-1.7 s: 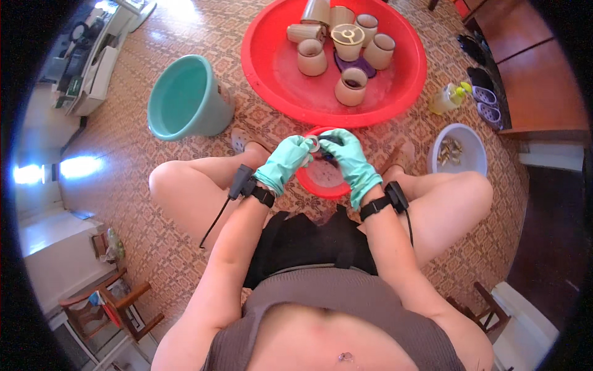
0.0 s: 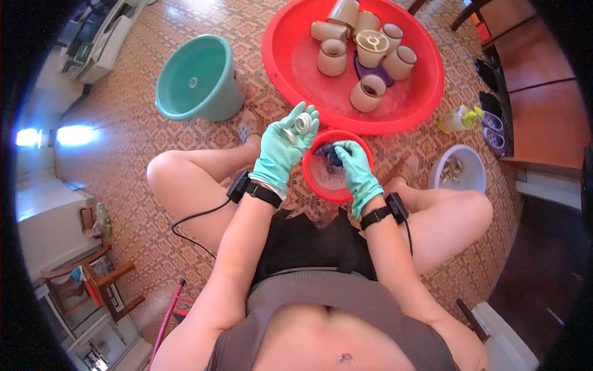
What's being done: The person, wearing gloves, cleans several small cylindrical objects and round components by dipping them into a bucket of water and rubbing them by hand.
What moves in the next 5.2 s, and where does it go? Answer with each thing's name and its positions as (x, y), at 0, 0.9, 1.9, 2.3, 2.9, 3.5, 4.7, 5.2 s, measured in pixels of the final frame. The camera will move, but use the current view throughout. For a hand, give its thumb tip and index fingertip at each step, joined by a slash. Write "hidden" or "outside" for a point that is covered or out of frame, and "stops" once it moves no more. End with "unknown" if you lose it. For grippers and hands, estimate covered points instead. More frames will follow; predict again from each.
bunch of white plastic rings: (299, 126) (323, 147) (325, 151) (328, 151) (333, 151) (332, 149) (335, 149) (331, 166)
dark scrubbing cloth: (331, 155) (333, 169) (340, 153) (340, 153) (337, 162) (333, 162) (338, 162) (348, 167)
left hand: (289, 114)/(301, 101) (314, 128)/(329, 123) (327, 137)/(333, 129) (329, 135)/(335, 134) (329, 137)/(335, 135) (331, 136)/(336, 135) (338, 142)/(343, 147) (339, 152)/(337, 163)
right hand: (337, 146)/(334, 144) (320, 154)/(328, 144) (349, 147)/(348, 137) (335, 151)/(342, 140) (338, 149)/(339, 147) (333, 153)/(337, 148) (341, 149)/(341, 150) (346, 153)/(341, 151)

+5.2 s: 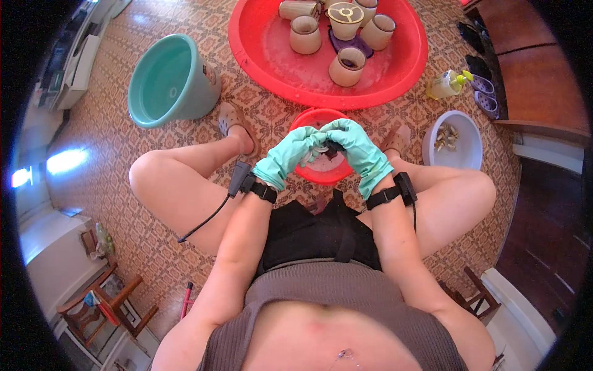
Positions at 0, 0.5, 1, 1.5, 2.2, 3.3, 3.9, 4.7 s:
bunch of white plastic rings: (315, 148) (319, 137) (310, 143) (306, 132) (297, 124) (308, 127) (298, 122) (309, 130)
dark scrubbing cloth: (333, 147) (323, 151) (327, 145) (327, 143) (320, 155) (313, 154) (312, 149) (319, 128)
left hand: (321, 133)/(321, 143) (316, 126)/(322, 133) (317, 123)/(325, 128) (301, 120)/(310, 120) (287, 108)/(301, 107) (300, 112)/(308, 113) (297, 113)/(296, 115) (309, 123)/(313, 124)
right hand: (328, 132)/(323, 131) (320, 142)/(320, 137) (332, 124)/(325, 133) (329, 130)/(328, 132) (316, 130)/(314, 124) (314, 128)/(317, 129) (316, 128)/(319, 125) (315, 133)/(322, 123)

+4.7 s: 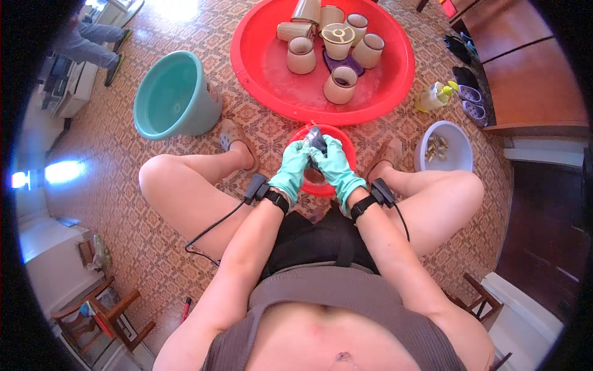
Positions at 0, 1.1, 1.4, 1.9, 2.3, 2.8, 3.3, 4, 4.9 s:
dark scrubbing cloth: (317, 142) (323, 149) (332, 144) (322, 146) (316, 145) (306, 146) (311, 142) (321, 133) (322, 150)
left hand: (308, 139)/(312, 140) (314, 145)/(314, 140) (314, 149)/(315, 146) (322, 156)/(325, 150) (302, 137)/(314, 140) (299, 135)/(315, 139) (299, 134)/(314, 134) (299, 135)/(311, 137) (315, 142)/(316, 148)
right hand: (314, 147)/(320, 138) (319, 141)/(322, 140) (330, 135)/(330, 134) (319, 143)/(323, 136) (311, 144)/(313, 142) (301, 152)/(304, 146) (307, 141)/(314, 143) (317, 135)/(316, 135) (318, 148)/(319, 145)

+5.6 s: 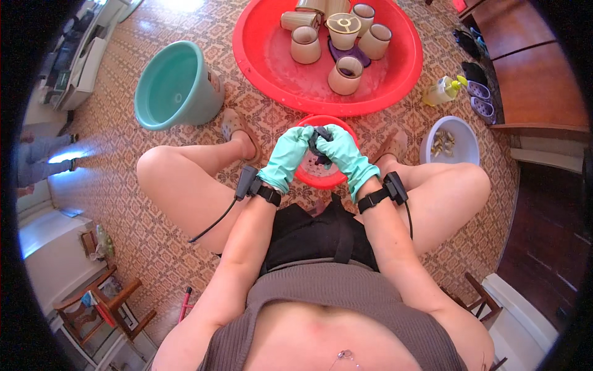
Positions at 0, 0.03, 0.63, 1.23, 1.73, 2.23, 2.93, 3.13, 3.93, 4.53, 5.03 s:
bunch of white plastic rings: hidden hidden (307, 131) (313, 140) hidden hidden hidden hidden (312, 144) hidden hidden
dark scrubbing cloth: (321, 144) (320, 144) (321, 140) (323, 142) (333, 149) (339, 138) (321, 148) (330, 145) (328, 139) (331, 150) (327, 159)
left hand: (311, 129)/(314, 134) (310, 128)/(313, 133) (296, 116)/(304, 124) (307, 126)/(316, 133) (322, 124)/(327, 129) (324, 120)/(329, 129) (316, 137)/(323, 135) (324, 133)/(327, 140) (312, 130)/(317, 131) (326, 130)/(327, 136) (326, 141)/(326, 148)
right hand: (314, 135)/(315, 135) (314, 136)/(314, 136) (320, 132)/(316, 128) (318, 143)/(318, 139) (323, 129)/(321, 131) (330, 130)/(331, 123) (312, 142)/(311, 130) (326, 140)/(325, 139) (327, 127)/(324, 128) (325, 140)/(324, 137) (322, 156)/(323, 151)

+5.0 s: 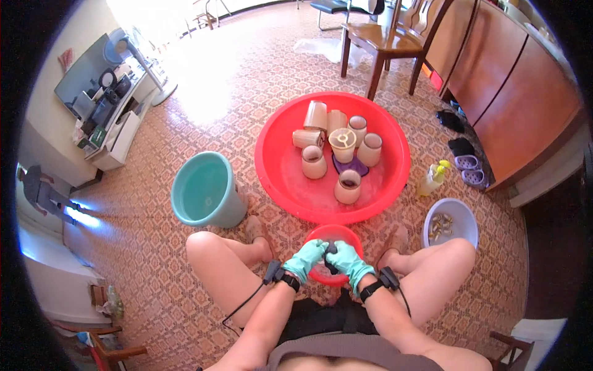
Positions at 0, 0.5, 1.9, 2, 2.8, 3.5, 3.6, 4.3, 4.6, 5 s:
bunch of white plastic rings: hidden (316, 242) (320, 249) (320, 249) (323, 250) (325, 246) (327, 247) (313, 248) (319, 248) (317, 254)
dark scrubbing cloth: (332, 257) (331, 240) (330, 237) (329, 241) (334, 242) (336, 241) (339, 242) (325, 241) (333, 236) (326, 246)
left hand: (330, 242)/(331, 248) (313, 230)/(319, 229) (317, 229)/(322, 229) (320, 229)/(323, 229) (325, 232)/(330, 232) (326, 225)/(331, 232) (331, 227)/(334, 233) (316, 227)/(323, 227) (318, 231)/(325, 230) (316, 238)/(322, 237)
right hand: (327, 255)/(328, 251) (331, 229)/(328, 227) (325, 236)/(328, 227) (327, 237)/(329, 233) (334, 224)/(332, 228) (330, 230)/(326, 226) (333, 232)/(329, 229) (319, 236)/(317, 232) (329, 231)/(331, 228) (321, 242)/(320, 238)

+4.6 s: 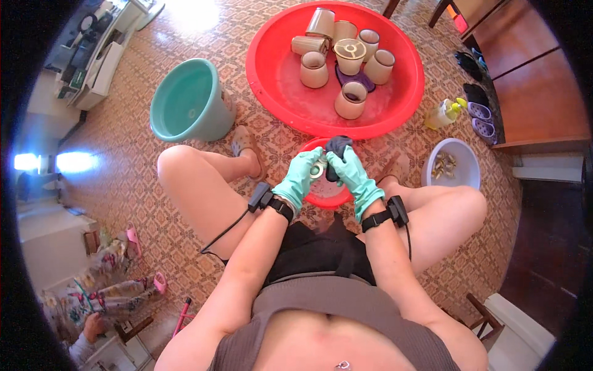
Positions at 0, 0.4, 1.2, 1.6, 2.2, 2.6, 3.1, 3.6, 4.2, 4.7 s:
bunch of white plastic rings: (318, 168) (314, 174) (316, 170) (319, 174) (313, 165) (316, 170) (318, 175) (321, 179) (312, 169) (319, 183)
dark scrubbing cloth: (336, 156) (326, 166) (331, 160) (330, 164) (331, 158) (330, 163) (332, 163) (334, 167) (330, 158) (331, 174)
left hand: (318, 148)/(326, 149) (316, 156)/(322, 155) (320, 145)/(326, 145) (322, 148)/(324, 155) (316, 144)/(323, 145) (320, 146)/(330, 145) (325, 147)/(333, 148) (330, 150)/(333, 154) (312, 143)/(320, 147) (326, 162)/(325, 169)
right hand: (333, 150)/(334, 146) (322, 161)/(320, 157) (326, 160)/(324, 151) (325, 165)/(322, 159) (333, 154)/(329, 145) (322, 162)/(323, 151) (326, 158)/(325, 151) (328, 159)/(326, 161) (324, 159)/(321, 152) (324, 173)/(329, 168)

